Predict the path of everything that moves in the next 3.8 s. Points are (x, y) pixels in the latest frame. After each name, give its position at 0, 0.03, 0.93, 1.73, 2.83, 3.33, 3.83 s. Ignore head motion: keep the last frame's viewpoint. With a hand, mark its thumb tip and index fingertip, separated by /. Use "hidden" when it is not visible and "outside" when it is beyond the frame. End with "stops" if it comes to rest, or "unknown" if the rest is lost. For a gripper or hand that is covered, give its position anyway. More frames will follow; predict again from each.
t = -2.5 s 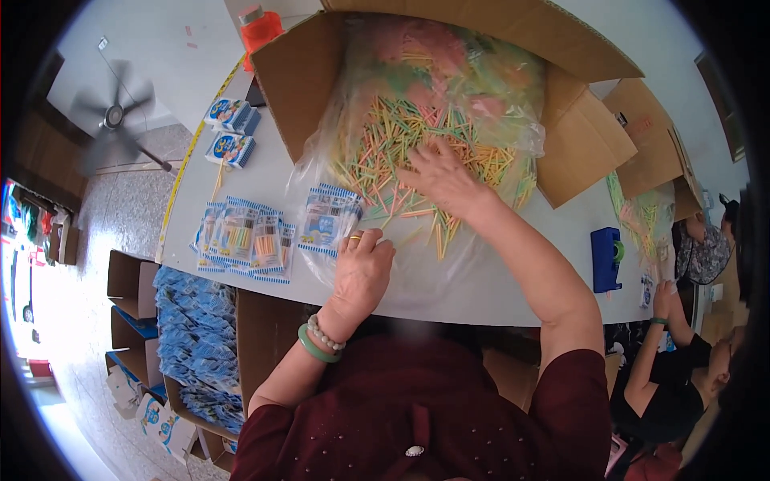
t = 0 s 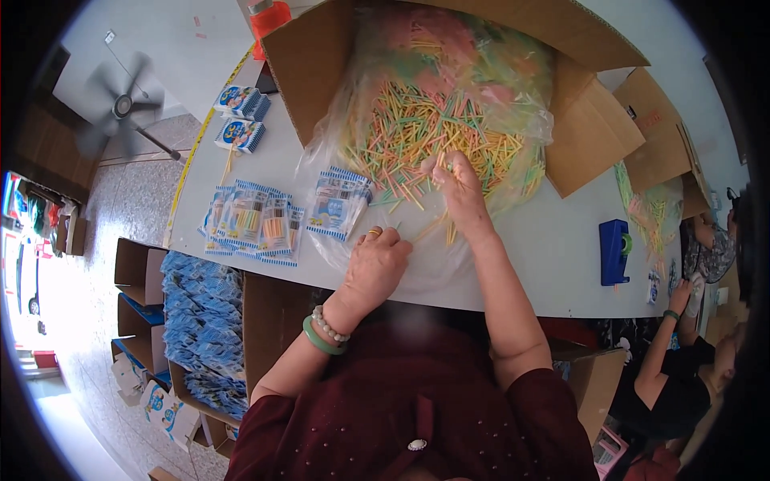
blue and clear striped pouch: (337, 203) (337, 203) (339, 206) (372, 223) (380, 231) (385, 242) (405, 255)
bunch of pastel candy sticks: (445, 166) (444, 167) (411, 212) (413, 213) (405, 199) (436, 190) (429, 207)
long pink candy stick: hidden hidden hidden hidden hidden (468, 160) (462, 183)
left hand: (397, 258)/(402, 250) (395, 258)/(400, 249) (336, 200)/(312, 197) (377, 216)/(382, 211) (373, 216)/(373, 222) (385, 224)/(371, 233) (405, 244)/(390, 248)
right hand: (432, 167)/(434, 165) (432, 169)/(433, 166) (396, 217)/(402, 208) (398, 205)/(397, 202) (394, 194)/(391, 184) (442, 147)/(436, 152) (434, 173)/(428, 172)

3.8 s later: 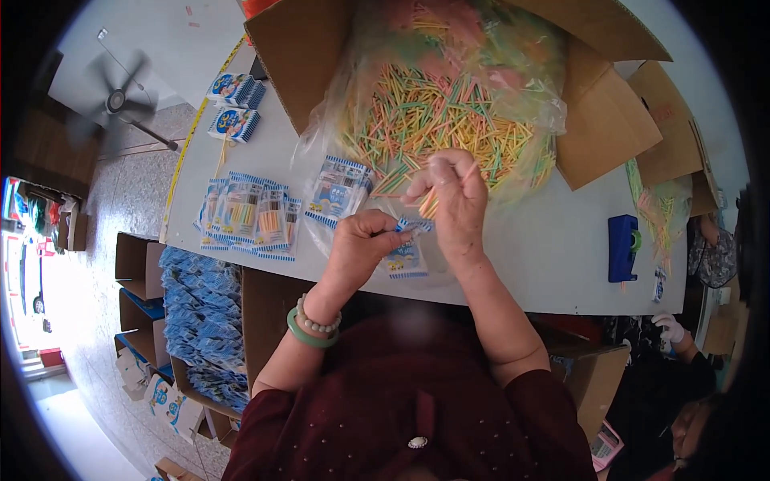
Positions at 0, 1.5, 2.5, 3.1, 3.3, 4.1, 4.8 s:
blue and clear striped pouch: (407, 249) (369, 233) (378, 251) (411, 273) (395, 240) (389, 237) (404, 234)
bunch of pastel candy sticks: (432, 200) (426, 207) (447, 175) (454, 178) (459, 187) (447, 217) (428, 206)
long pink candy stick: (467, 174) hidden hidden hidden hidden (481, 200) (482, 194)
left hand: (406, 237)/(391, 242) (366, 221)/(356, 226) (379, 237)/(368, 242) (401, 276)/(397, 271) (394, 241)/(394, 231) (386, 220)/(384, 225) (399, 230)/(380, 233)
right hand: (437, 163)/(431, 162) (428, 203)/(420, 187) (437, 178)/(440, 175) (441, 177)/(442, 174) (446, 183)/(449, 179) (443, 190)/(439, 189) (440, 173)/(435, 159)

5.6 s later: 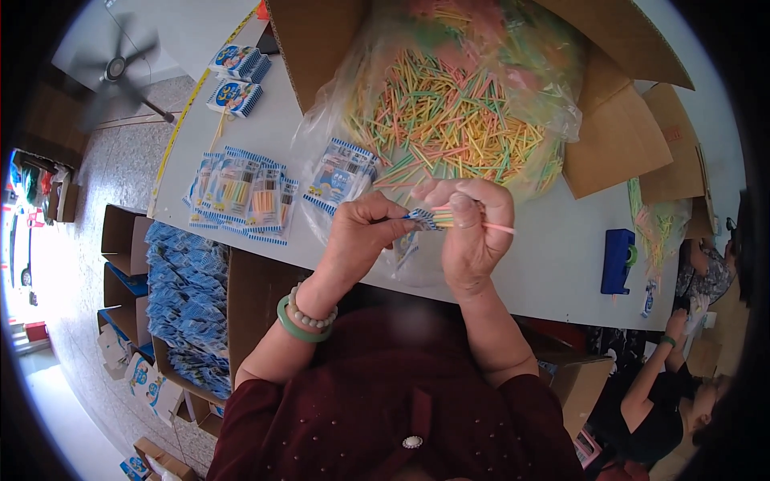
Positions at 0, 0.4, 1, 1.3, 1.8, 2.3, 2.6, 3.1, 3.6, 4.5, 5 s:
blue and clear striped pouch: (408, 237) (415, 256) (405, 233) (404, 234) (406, 246) (410, 228) (404, 234) (400, 230) (410, 201) (389, 219) (403, 223)
bunch of pastel candy sticks: (448, 216) (452, 215) (440, 203) (459, 214) (444, 222) (435, 216) (430, 212) hidden hidden hidden hidden
long pink candy stick: (491, 226) (498, 223) (509, 210) (515, 203) (479, 227) (463, 214) (463, 202) hidden hidden hidden (428, 207)
left hand: (413, 224)/(411, 223) (415, 242)/(412, 238) (394, 224)/(394, 222) (396, 223)/(396, 223) (409, 231)/(408, 233) (405, 218)/(407, 215) (400, 215)/(404, 209) (396, 214)/(402, 210) (389, 213)/(388, 178) (396, 230)/(399, 221) (405, 236)/(405, 228)
right hand: (455, 200)/(458, 184) (466, 199)/(467, 184) (437, 194)/(437, 184) (478, 177)/(469, 166) (441, 204)/(436, 200) (445, 198)/(418, 179) (445, 185)/(417, 171) (409, 219)/(401, 185) (427, 211)/(428, 193) (420, 211)/(417, 199) (439, 194)/(437, 191)

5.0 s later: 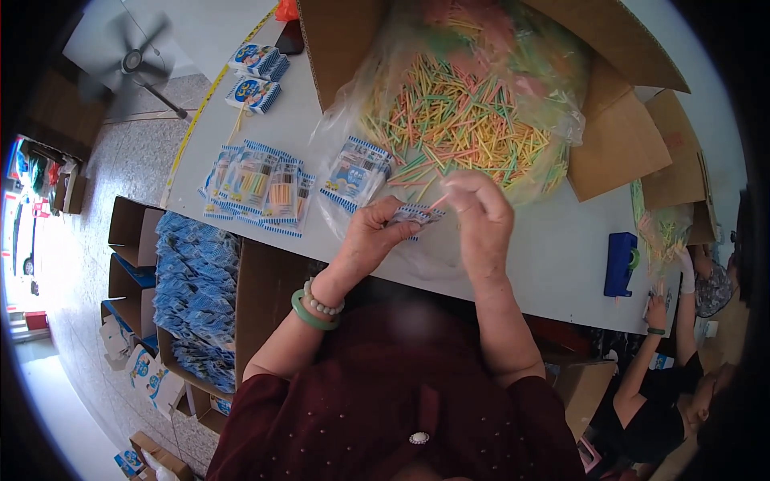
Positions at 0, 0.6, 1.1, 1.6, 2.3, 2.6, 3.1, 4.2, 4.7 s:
blue and clear striped pouch: (414, 219) (406, 213) (267, 187) (238, 180) (258, 180) stops
long pink candy stick: (439, 202) (464, 182) (310, 72) hidden hidden hidden hidden hidden hidden
blue and clear striped pouch: (356, 174) (356, 174) (356, 174) (356, 174) (355, 178) (355, 182) (358, 175) (390, 201) (343, 184)
left hand: (415, 232)/(415, 224) (408, 225)/(411, 219) (278, 201)/(275, 195) (258, 183)/(249, 154) (354, 170)/(331, 161) (339, 169)/(331, 171) (341, 158)/(339, 151) (389, 185)/(398, 171) (331, 169)/(320, 169)
right hand: (450, 189)/(448, 187) (513, 167)/(508, 159) (348, 105)/(342, 91) (437, 211)/(433, 208) (498, 202)/(493, 194) (512, 142)/(508, 133) (520, 138)/(518, 120) (526, 133)/(523, 123) (473, 179)/(473, 178)

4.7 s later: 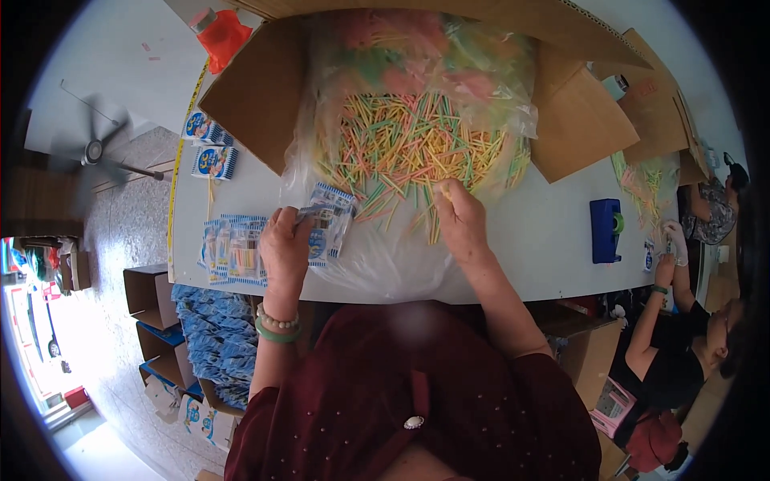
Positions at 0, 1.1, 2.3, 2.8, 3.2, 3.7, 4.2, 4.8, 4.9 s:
blue and clear striped pouch: (318, 232) (320, 236) (342, 233) (404, 225) (361, 216) (373, 229) (390, 235) (406, 245) (405, 246)
bunch of orange and yellow candy sticks: (445, 189) (395, 241) (395, 186) (404, 224) (400, 220) (421, 199) (393, 198) (412, 206) (410, 211)
left hand: (304, 221)/(294, 224) (385, 231)/(384, 233) (337, 229)/(336, 225) (388, 239)/(387, 234) (365, 218)/(364, 209) (371, 222)/(355, 232) (389, 230)/(367, 240) (400, 243)/(383, 249) (401, 242)/(389, 248)
right hand: (433, 197)/(434, 196) (389, 244)/(397, 234) (392, 189)/(404, 185) (383, 222)/(384, 212) (388, 221)/(387, 208) (423, 183)/(420, 179) (393, 189)/(399, 180) (420, 192)/(420, 186) (414, 199)/(417, 192)

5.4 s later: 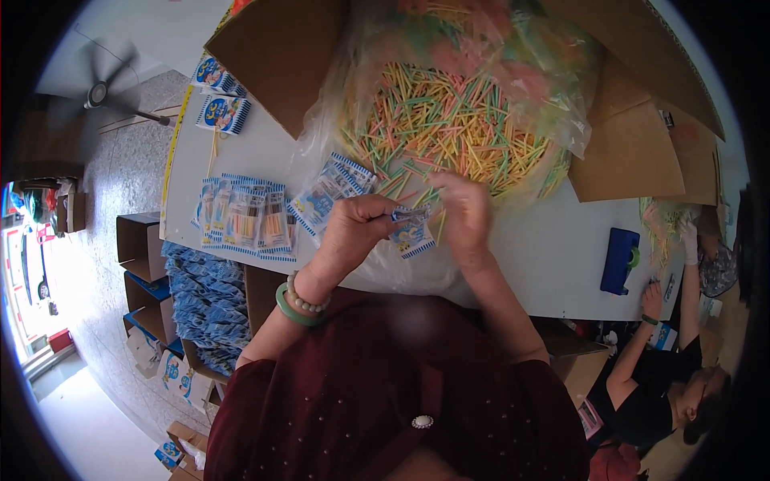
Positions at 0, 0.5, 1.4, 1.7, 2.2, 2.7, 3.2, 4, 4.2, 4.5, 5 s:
blue and clear striped pouch: (411, 231) (417, 235) (421, 233) (419, 241) (412, 227) (341, 231) (262, 215) stops
blue and clear striped pouch: (319, 202) (319, 202) (319, 202) (319, 202) (319, 202) (319, 202) (319, 202) (350, 206) (362, 205) (375, 213) (380, 220)
left hand: (401, 225)/(399, 222) (404, 227)/(398, 221) (410, 232)/(410, 229) (425, 235)/(430, 222) (402, 221)/(416, 207) (345, 229)/(345, 228) (332, 196)/(316, 170) (343, 192)/(346, 184) (356, 194)/(362, 184) (369, 203)/(376, 186) (378, 209)/(388, 194)
right hand: (443, 193)/(450, 187) (436, 194)/(441, 189) (446, 198)/(445, 202) (417, 216)/(422, 212) (423, 233)/(420, 209) (379, 257)/(374, 247) (414, 219)/(411, 212) (486, 133)/(504, 123) (487, 134)/(504, 120) (502, 115)/(515, 110) (477, 101)/(492, 96)

